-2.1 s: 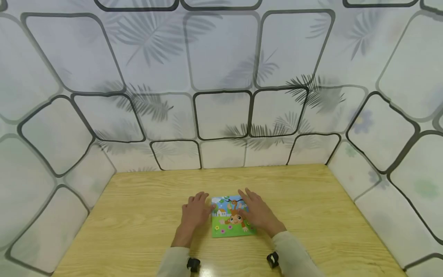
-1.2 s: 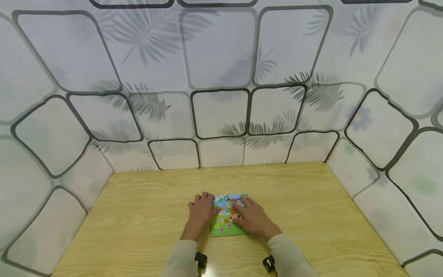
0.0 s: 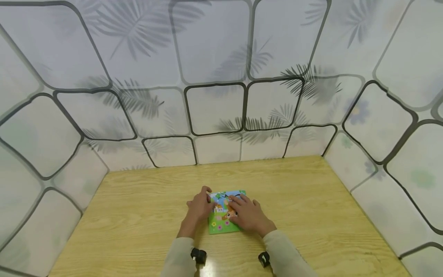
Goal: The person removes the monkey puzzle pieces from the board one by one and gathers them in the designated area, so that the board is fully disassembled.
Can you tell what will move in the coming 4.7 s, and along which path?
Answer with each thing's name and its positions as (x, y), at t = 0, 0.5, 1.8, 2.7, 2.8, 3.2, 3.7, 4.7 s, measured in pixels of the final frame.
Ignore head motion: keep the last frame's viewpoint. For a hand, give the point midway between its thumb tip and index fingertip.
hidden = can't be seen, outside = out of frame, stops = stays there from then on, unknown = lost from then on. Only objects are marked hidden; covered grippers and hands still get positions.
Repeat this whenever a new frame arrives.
puzzle piece with cloud and leaves: (215, 198) (206, 197) (172, 201) (168, 201) stops
left hand: (214, 196) (202, 193) (169, 197) (168, 198) (176, 197) (201, 198) (215, 200) (223, 201)

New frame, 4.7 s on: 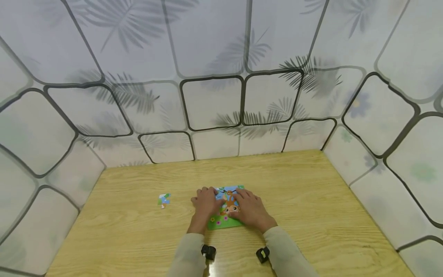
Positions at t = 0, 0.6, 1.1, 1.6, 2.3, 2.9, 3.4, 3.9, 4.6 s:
puzzle piece with branch and small monkey: (224, 192) (224, 192) (223, 190) (212, 190) (194, 190) (184, 193) (183, 196) stops
left hand: (221, 197) (222, 195) (222, 191) (211, 189) (193, 188) (180, 191) (177, 193) (181, 193) (214, 194)

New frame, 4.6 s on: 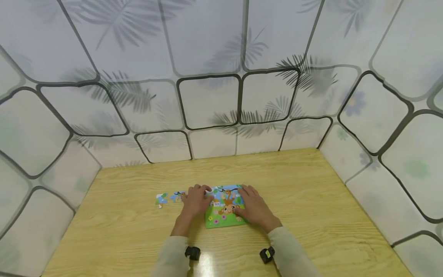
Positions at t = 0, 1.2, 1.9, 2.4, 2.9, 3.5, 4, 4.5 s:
puzzle piece with sky and curved branch: (235, 190) (235, 190) (235, 190) (235, 190) (235, 190) (210, 189) (200, 192) (195, 193)
left hand: (212, 193) (233, 195) (233, 193) (234, 192) (232, 190) (209, 186) (199, 187) (193, 189)

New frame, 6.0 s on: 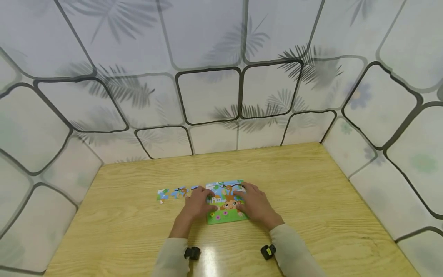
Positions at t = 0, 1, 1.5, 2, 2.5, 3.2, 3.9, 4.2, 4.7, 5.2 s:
puzzle piece with small white house: (215, 201) (215, 201) (216, 200) (211, 198) (190, 200) (170, 208) (164, 209) stops
left hand: (216, 201) (215, 200) (213, 200) (207, 196) (187, 197) (164, 204) (156, 206) (167, 201) (192, 200) (211, 201)

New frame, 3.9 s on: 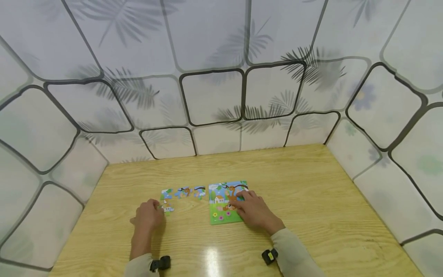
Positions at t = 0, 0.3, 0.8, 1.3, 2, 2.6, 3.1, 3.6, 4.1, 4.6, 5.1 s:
puzzle piece with monkey ear and eye: (227, 202) (227, 202) (227, 202) (227, 202) (227, 202) (227, 202) (227, 202) (229, 199) (220, 200) (204, 202) (190, 206)
left hand: (160, 205) (171, 200) (195, 200) (214, 201) (230, 199) (229, 200) (229, 200) (227, 194) (216, 191) (202, 196) (187, 201)

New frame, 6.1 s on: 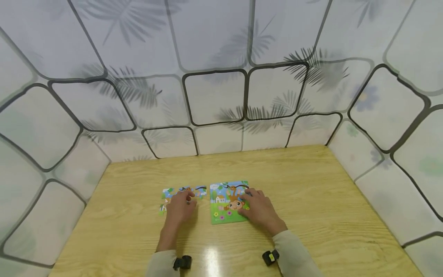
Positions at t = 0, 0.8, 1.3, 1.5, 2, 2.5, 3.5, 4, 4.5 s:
puzzle piece with monkey face and bush: hidden (243, 201) (243, 201) (243, 201) (243, 201) (243, 199) (211, 201) (204, 203) (202, 204)
left hand: (195, 199) (231, 202) (236, 202) (237, 202) (237, 201) (239, 197) (210, 197) (200, 199) (198, 202)

